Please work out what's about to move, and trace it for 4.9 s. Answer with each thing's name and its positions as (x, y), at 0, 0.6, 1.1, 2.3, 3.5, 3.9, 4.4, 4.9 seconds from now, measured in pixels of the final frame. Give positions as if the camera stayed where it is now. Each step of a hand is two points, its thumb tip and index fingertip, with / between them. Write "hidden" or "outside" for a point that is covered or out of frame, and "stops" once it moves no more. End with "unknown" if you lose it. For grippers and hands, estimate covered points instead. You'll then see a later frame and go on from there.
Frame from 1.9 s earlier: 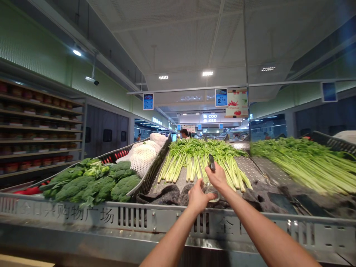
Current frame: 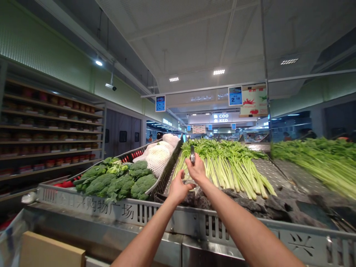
clear spray bottle with black nozzle: (190, 171) (212, 170) (232, 172) (263, 180) (268, 196) (252, 190) (239, 188) (226, 185)
left hand: (194, 185)/(186, 171) (218, 186)/(208, 172) (241, 189)/(226, 173) (274, 198)/(251, 178) (276, 217)/(255, 191) (259, 211)/(241, 187) (246, 206)/(230, 184) (231, 202)/(217, 183)
right hand: (188, 159)/(189, 158) (210, 158)/(211, 158) (229, 159)/(230, 160) (258, 165)/(258, 166) (264, 179)/(264, 180) (248, 176)/(248, 175) (236, 172)/(236, 171) (223, 169)/(223, 172)

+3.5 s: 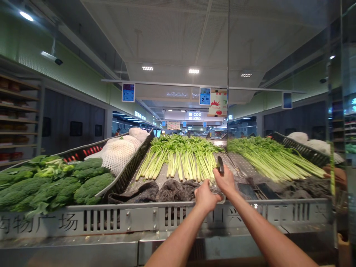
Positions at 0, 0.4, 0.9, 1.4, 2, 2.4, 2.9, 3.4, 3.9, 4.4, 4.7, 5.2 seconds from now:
clear spray bottle with black nozzle: (217, 183) (206, 180) (196, 179) (186, 178) (167, 180) (160, 177) (156, 172) (170, 160) (187, 166) (196, 165) (203, 166) (215, 173)
left hand: (221, 199)/(209, 181) (209, 197)/(198, 178) (200, 194)/(190, 177) (188, 193)/(178, 177) (169, 194)/(161, 179) (164, 190)/(155, 176) (158, 185)/(151, 172) (174, 175)/(167, 163) (191, 180)/(181, 167) (201, 180)/(191, 166) (208, 181)/(197, 167) (221, 187)/(207, 172)
right hand: (216, 169)/(216, 170) (204, 168)/(204, 167) (195, 165)/(196, 164) (184, 164)/(185, 166) (164, 164)/(165, 166) (158, 162)/(159, 162) (152, 157)/(154, 157) (168, 149)/(170, 148) (185, 154)/(186, 155) (194, 153)/(195, 155) (201, 154)/(202, 156) (212, 159)/(213, 162)

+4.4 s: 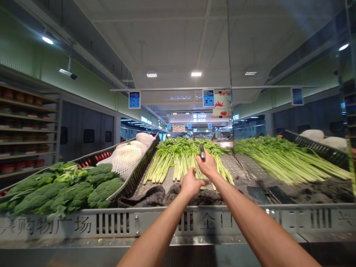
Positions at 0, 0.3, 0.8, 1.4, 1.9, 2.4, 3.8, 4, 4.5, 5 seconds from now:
clear spray bottle with black nozzle: (201, 168) (208, 169) (221, 176) (236, 183) (239, 190) (229, 187) (187, 192) (186, 190) (178, 191) (174, 193)
left hand: (207, 183)/(196, 169) (214, 184)/(203, 170) (228, 191)/(213, 175) (243, 198)/(226, 179) (245, 208)/(229, 187) (233, 203)/(220, 184) (191, 186)/(189, 179) (193, 180)/(190, 177) (183, 179)/(180, 178) (180, 185)/(177, 176)
right hand: (199, 157)/(200, 158) (206, 157)/(207, 159) (218, 162)/(219, 165) (232, 166)/(232, 168) (234, 173)/(235, 176) (224, 171)/(225, 172) (191, 187)/(192, 178) (189, 191)/(189, 182) (177, 205)/(183, 188) (178, 206)/(181, 188)

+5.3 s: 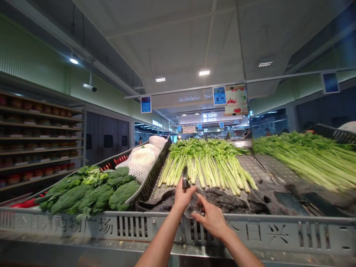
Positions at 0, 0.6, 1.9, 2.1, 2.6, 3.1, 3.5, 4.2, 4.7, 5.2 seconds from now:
clear spray bottle with black nozzle: (190, 198) (172, 193) (183, 193) (184, 196) (188, 193) (192, 195) (193, 196) (208, 198) (213, 194) (220, 194)
left hand: (195, 187)/(191, 180) (177, 181)/(174, 176) (187, 182)/(186, 177) (187, 183)/(186, 178) (190, 181)/(188, 177) (193, 183)/(191, 179) (194, 184)/(192, 180) (209, 184)/(207, 181) (215, 182)/(213, 176) (221, 182)/(219, 177)
right hand: (195, 214)/(197, 195) (197, 206)/(198, 193) (185, 210)/(191, 188) (186, 212)/(191, 190) (190, 210)/(195, 188) (192, 213)/(197, 191) (194, 212)/(199, 190) (209, 213)/(215, 193) (214, 210)/(221, 190) (219, 210)/(227, 190)

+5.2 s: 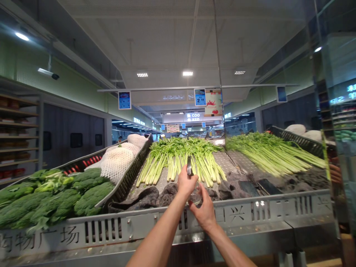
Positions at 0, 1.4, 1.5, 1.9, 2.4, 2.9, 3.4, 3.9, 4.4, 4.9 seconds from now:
clear spray bottle with black nozzle: (193, 187) (215, 184) (218, 184) (220, 184) (219, 183) (209, 180) (193, 182) (185, 183) (169, 187) (158, 187)
left hand: (195, 176)/(193, 172) (217, 175)/(215, 169) (219, 176)/(218, 169) (222, 176)/(220, 171) (221, 174)/(218, 168) (210, 170)/(207, 166) (194, 170)/(192, 168) (186, 174)/(184, 170) (172, 176)/(169, 174) (162, 175)/(160, 172)
right hand: (192, 201)/(199, 183) (214, 198)/(221, 182) (215, 198)/(224, 182) (218, 199)/(227, 183) (216, 196)/(225, 181) (207, 193)/(215, 177) (193, 194)/(200, 178) (184, 197)/(191, 181) (170, 202)/(177, 182) (161, 203)/(168, 182)

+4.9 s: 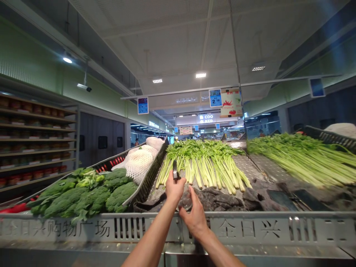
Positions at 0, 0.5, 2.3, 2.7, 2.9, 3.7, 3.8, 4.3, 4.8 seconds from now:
clear spray bottle with black nozzle: (180, 190) (186, 190) (217, 198) (233, 196) (238, 196) stops
left hand: (183, 178)/(181, 175) (188, 179)/(185, 177) (222, 204)/(215, 189) (238, 206)/(231, 191) (241, 208)/(234, 193) (243, 214)/(234, 193) stops
right hand: (184, 206)/(189, 185) (189, 208)/(194, 186) (214, 192)/(213, 181) (227, 182)/(226, 181) (230, 180)/(228, 176) (232, 180)/(231, 176) stops

